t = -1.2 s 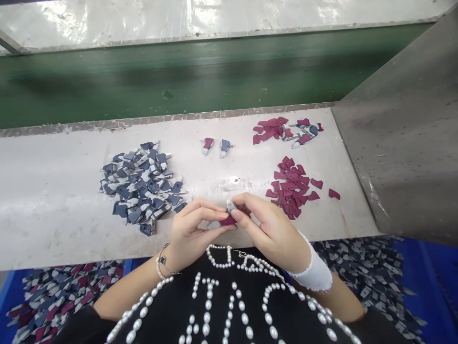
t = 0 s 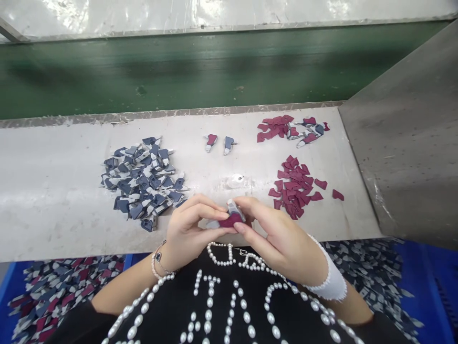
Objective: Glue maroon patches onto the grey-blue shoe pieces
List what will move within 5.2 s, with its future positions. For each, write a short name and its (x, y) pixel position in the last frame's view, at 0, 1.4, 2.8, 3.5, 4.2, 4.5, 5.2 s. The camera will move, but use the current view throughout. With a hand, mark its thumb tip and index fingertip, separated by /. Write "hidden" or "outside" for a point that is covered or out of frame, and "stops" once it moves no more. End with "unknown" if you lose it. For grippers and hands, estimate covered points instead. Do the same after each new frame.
grey-blue shoe piece with maroon patch: (230, 217) (211, 152) stops
left hand: (233, 228)/(227, 220) (216, 155)/(211, 146) (245, 217)/(256, 226) (249, 218)/(257, 225) (236, 228)/(235, 231) (233, 243)/(245, 260) (182, 200)/(178, 195)
right hand: (237, 221)/(229, 214) (301, 165)/(282, 215) (254, 211)/(265, 260) (262, 212)/(276, 267) (373, 237)/(323, 287) (355, 229)/(325, 289) (253, 192)/(256, 186)

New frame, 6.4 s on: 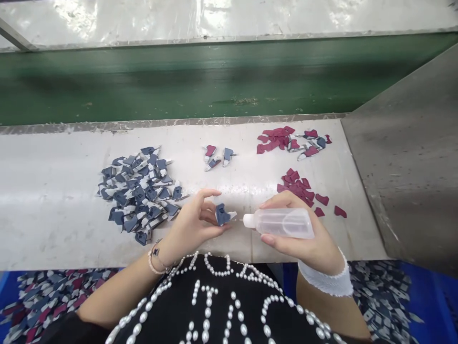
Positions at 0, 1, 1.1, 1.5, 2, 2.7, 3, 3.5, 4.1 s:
clear plastic glue bottle: (281, 223) (267, 245) (268, 243) (266, 246) (265, 252) (268, 255) (267, 254) (269, 265) (270, 272)
grey-blue shoe piece: (223, 215) (219, 228) (220, 228) (219, 229) stops
left hand: (232, 228)/(221, 195) (233, 238)/(221, 223) (234, 239)/(221, 223) (231, 239)/(220, 225) (226, 239)/(222, 226) (227, 243)/(223, 228) (226, 243)/(222, 230) (224, 243)/(221, 231) (221, 237)/(218, 229)
right hand: (257, 234)/(263, 212) (231, 252)/(255, 237) (233, 250)/(254, 234) (229, 251)/(244, 234) (229, 259)/(246, 245) (232, 263)/(252, 248) (232, 263)/(252, 248) (234, 275)/(254, 260) (233, 278)/(253, 262)

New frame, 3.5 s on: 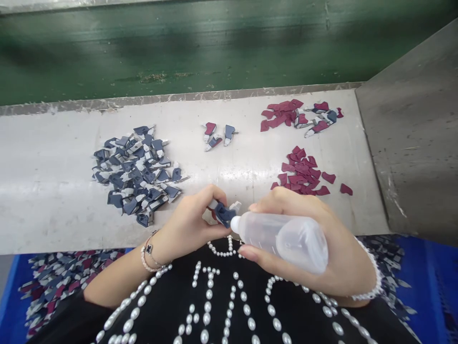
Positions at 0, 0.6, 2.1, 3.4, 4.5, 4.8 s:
clear plastic glue bottle: (281, 239) (282, 246) (292, 178) (240, 169) stops
grey-blue shoe piece: (223, 213) (221, 210) (213, 202) (226, 200) (232, 207) (232, 214)
maroon patch: hidden hidden hidden (263, 186) (234, 210) (235, 218)
left hand: (228, 222)/(224, 209) (225, 216)/(221, 207) (224, 216)/(215, 198) (230, 205)/(221, 200) (233, 220)/(227, 212) (236, 226)/(230, 217)
right hand: (241, 251)/(263, 235) (241, 254)/(262, 238) (280, 200)/(281, 165) (267, 185)/(269, 189) (241, 201)/(239, 202) (239, 206)/(239, 216)

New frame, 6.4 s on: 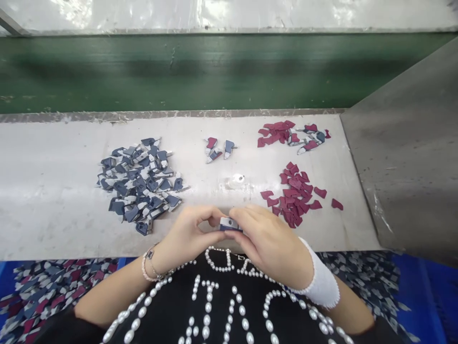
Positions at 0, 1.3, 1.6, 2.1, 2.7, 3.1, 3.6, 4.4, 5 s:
clear plastic glue bottle: (238, 181) (253, 193) (271, 205) (284, 216) (286, 234) (277, 235) (272, 236) (276, 249) (276, 248)
grey-blue shoe piece: (229, 225) (201, 157) stops
grey-blue shoe piece: (178, 184) (195, 189) (202, 189) (216, 201) (225, 216) (225, 218) (223, 216) stops
left hand: (232, 231)/(225, 229) (195, 198)/(197, 177) (197, 189)/(197, 187) (221, 214)/(222, 184) (234, 230)/(226, 204) (236, 232)/(227, 207) (231, 229)/(226, 206) (226, 231)/(225, 203) (224, 226)/(224, 201)
right hand: (233, 229)/(230, 231) (253, 193)/(240, 187) (268, 227)/(251, 188) (268, 242)/(256, 203) (247, 240)/(272, 226) (240, 239)/(261, 228) (238, 237)/(253, 229) (238, 251)/(257, 239) (239, 255)/(259, 245)

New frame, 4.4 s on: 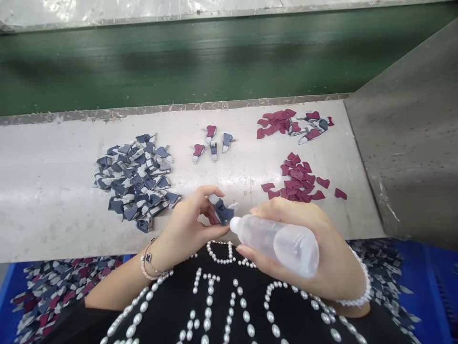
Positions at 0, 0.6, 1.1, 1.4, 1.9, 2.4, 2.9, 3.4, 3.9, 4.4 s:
clear plastic glue bottle: (276, 244) (276, 244) (275, 247) (284, 232) (305, 222) (243, 170) (246, 173) stops
grey-blue shoe piece: (223, 210) (222, 208) (223, 208) (223, 211) (215, 207) (212, 200) (220, 198) (228, 198) (232, 202) (232, 211)
maroon patch: hidden hidden hidden hidden hidden hidden (267, 183) (235, 206) (232, 205) (233, 216)
left hand: (226, 226)/(224, 198) (224, 221)/(223, 196) (228, 220)/(222, 196) (231, 223)/(225, 200) (229, 219)/(214, 199) (218, 207)/(210, 196) (227, 207)/(219, 198) (234, 203)/(223, 199) (237, 211)/(229, 205) (239, 225)/(228, 216)
right hand: (237, 246)/(257, 234) (238, 251)/(259, 240) (239, 246)/(256, 237) (248, 232)/(262, 224) (260, 229)/(273, 201) (238, 177)/(236, 163) (258, 185)/(260, 185) (239, 205)/(240, 205) (235, 202)/(241, 204) (234, 206)/(233, 212)

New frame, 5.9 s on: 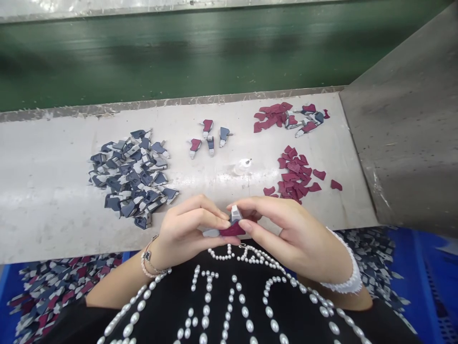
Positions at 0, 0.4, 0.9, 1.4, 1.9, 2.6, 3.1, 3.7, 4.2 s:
clear plastic glue bottle: (243, 167) (243, 167) (243, 167) (243, 167) (243, 167) (245, 163) (254, 168) (262, 180) (272, 186)
grey-blue shoe piece: (230, 224) (230, 218) (228, 212) (225, 205) (212, 191) (202, 147) stops
maroon patch: (232, 229) (229, 225) (222, 212) (216, 203) (211, 196) (204, 145) stops
grey-blue shoe piece: hidden hidden hidden hidden hidden hidden hidden (159, 149) (192, 162)
left hand: (240, 243)/(228, 228) (233, 235)/(223, 224) (230, 217)/(217, 217) (226, 211)/(220, 207) (213, 196)/(201, 195) (169, 146)/(164, 141) (89, 110)/(143, 104) (170, 159)/(174, 154) (181, 156)/(190, 150)
right hand: (240, 220)/(235, 232) (232, 224)/(226, 221) (233, 217)/(222, 213) (231, 211)/(218, 206) (226, 203)/(223, 197) (241, 169)/(234, 157) (250, 170)/(239, 158) (270, 182)/(249, 173) (259, 201)/(252, 179)

